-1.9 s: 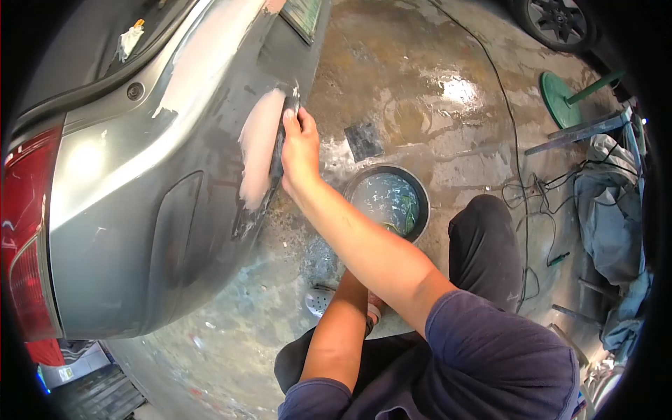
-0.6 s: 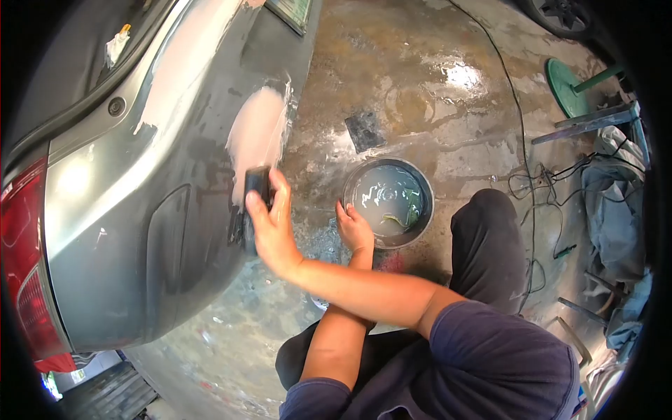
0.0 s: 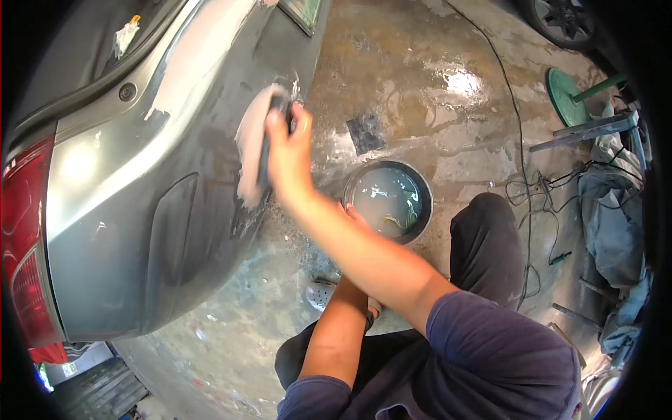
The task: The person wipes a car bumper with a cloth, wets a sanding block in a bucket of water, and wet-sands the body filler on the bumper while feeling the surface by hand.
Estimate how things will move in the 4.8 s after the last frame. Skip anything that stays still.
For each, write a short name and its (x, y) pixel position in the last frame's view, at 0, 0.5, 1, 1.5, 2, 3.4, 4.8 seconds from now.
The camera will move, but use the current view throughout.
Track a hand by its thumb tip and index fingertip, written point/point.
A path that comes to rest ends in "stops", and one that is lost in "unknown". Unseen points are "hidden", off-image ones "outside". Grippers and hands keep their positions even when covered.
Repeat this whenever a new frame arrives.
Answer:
black sanding block: (275, 118) (355, 169) (379, 197) (262, 147) (273, 119) (356, 167) (367, 179)
worn gray sandpaper sheet: (274, 120) (355, 171) (379, 199) (262, 147) (273, 119) (354, 176) (363, 181)
left hand: (352, 208)/(339, 203) (349, 205)/(338, 201) (349, 205)/(339, 199) (351, 206)/(336, 204) (352, 205)/(337, 202) (350, 210)/(335, 204) (331, 199)/(321, 191)
right hand: (269, 126)/(289, 115) (345, 147)/(351, 142) (379, 168)/(371, 173) (260, 139)/(278, 114) (265, 130)/(282, 108) (365, 137)/(360, 140) (392, 158)/(383, 154)

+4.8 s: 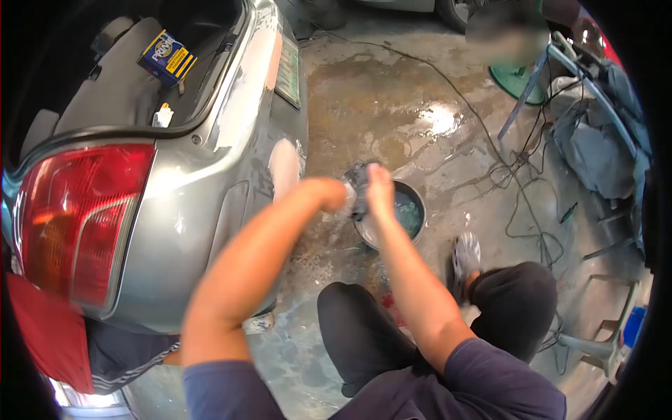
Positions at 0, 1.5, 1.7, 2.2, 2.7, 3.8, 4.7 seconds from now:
black sanding block: (359, 187) (287, 166) (288, 161) (281, 184) (283, 167) (284, 179) (294, 154)
worn gray sandpaper sheet: (357, 189) (287, 166) (288, 161) (279, 184) (283, 167) (284, 179) (294, 154)
left hand: (338, 207)/(331, 207) (262, 187)/(274, 151) unknown
right hand: (370, 165)/(365, 168) (283, 176)/(294, 157) (286, 174)/(295, 156) (279, 188)/(286, 170) (285, 175)/(289, 157) (282, 185)/(292, 167) (288, 163)/(296, 152)

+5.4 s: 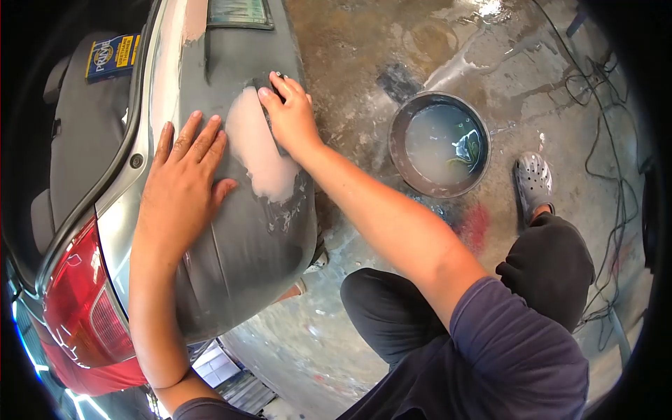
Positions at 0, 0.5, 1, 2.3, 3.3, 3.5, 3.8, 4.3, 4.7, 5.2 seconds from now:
black sanding block: (276, 88) (264, 124) (261, 162) (355, 102) (387, 54) (384, 57) (382, 56) (396, 56) (408, 55) (400, 100)
worn gray sandpaper sheet: (276, 88) (264, 123) (259, 162) (352, 109) (388, 61) (385, 64) (383, 64) (396, 63) (405, 63) (401, 105)
left hand: (223, 183)/(220, 133) (223, 182)/(220, 133) (226, 180)/(221, 133) (260, 169)/(247, 115) (309, 182)/(294, 134) (311, 205)/(298, 158) (314, 235)/(304, 191) (313, 130)/(294, 88) (325, 221)/(316, 178) (394, 129)/(374, 116)
right hand: (260, 105)/(272, 85) (262, 141)/(272, 116) (259, 160)/(268, 133) (365, 69)/(367, 70) (411, 22)/(405, 24) (409, 23)/(403, 27) (408, 22)/(402, 27) (424, 22)/(415, 27) (431, 21)/(424, 25) (398, 63)/(396, 75)

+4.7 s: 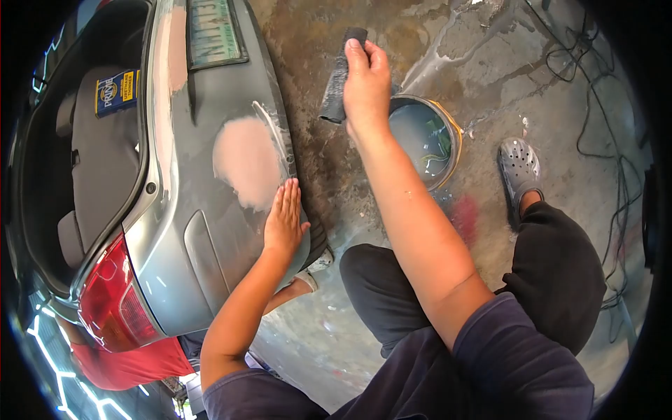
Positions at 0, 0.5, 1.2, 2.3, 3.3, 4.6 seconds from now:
black sanding block: (341, 77) (354, 113) (387, 81) (393, 75) (409, 71) (343, 132)
worn gray sandpaper sheet: (337, 86) (357, 116) (344, 191) (371, 196) stops
dark sandpaper sheet: (377, 84) (377, 84) (377, 84) (364, 88) (413, 131) (329, 136)
left hand: (309, 223)/(297, 187) (343, 142)/(334, 130) (327, 202)/(326, 199) (381, 98)/(387, 92) (411, 133)/(410, 129) (307, 128)/(325, 124)
right hand: (352, 41)/(356, 42) (343, 81)/(351, 89) (375, 62)/(378, 61) (392, 59)/(393, 59) (414, 50)/(410, 54) (331, 121)/(337, 107)

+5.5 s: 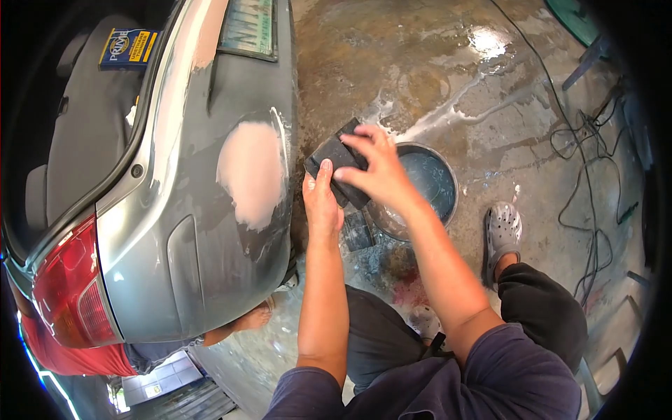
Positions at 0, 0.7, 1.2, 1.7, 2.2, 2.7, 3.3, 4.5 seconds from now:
black sanding block: (350, 163) (398, 135) (398, 142) (242, 135) (245, 212) (237, 200) (237, 131) (244, 143)
dark sandpaper sheet: (332, 163) (395, 133) (397, 144) (241, 135) (242, 213) (235, 200) (234, 130) (241, 143)
left hand: (323, 161)/(329, 152) (387, 164)/(399, 180) (380, 179)/(378, 188) (201, 199)/(213, 187) (199, 197)/(201, 188) (199, 197)/(198, 185) (198, 195)/(197, 182) (204, 200)/(209, 181)
right hand: (343, 171)/(354, 128) (395, 143)/(408, 125) (399, 122)/(389, 129) (238, 165)/(249, 140) (237, 210)/(248, 182) (229, 197)/(238, 167) (229, 160)/(241, 131) (233, 162)/(246, 141)

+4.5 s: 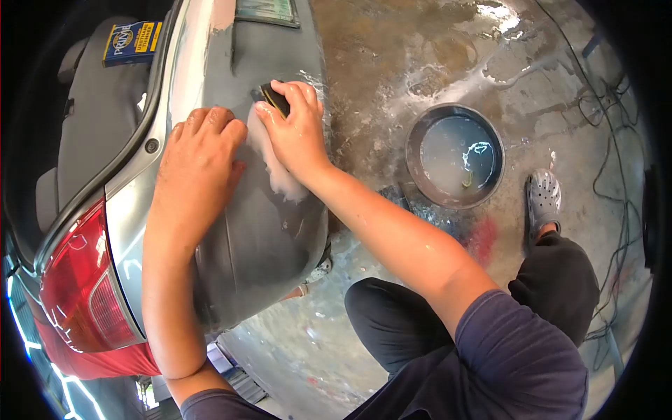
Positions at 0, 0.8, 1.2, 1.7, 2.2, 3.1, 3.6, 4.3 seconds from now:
black sanding block: (275, 101) (277, 105) (276, 105) (281, 103) (311, 104) (303, 146) (273, 175) (265, 130)
dark sandpaper sheet: (272, 101) (275, 108) (275, 108) (280, 108) (311, 108) (299, 146) (269, 176) (261, 130)
left hand: (233, 165)/(238, 139) (234, 166)/(240, 138) (234, 165)/(240, 138) (234, 165)/(240, 136) (232, 166)/(239, 139) (222, 160)/(235, 119) stops
right hand: (264, 122)/(277, 99) (261, 105)/(280, 85) (265, 106)/(282, 83) (267, 97)/(281, 78) (303, 83)/(318, 70) (304, 160)/(313, 131) (266, 179)/(271, 148) (260, 141)/(271, 114)

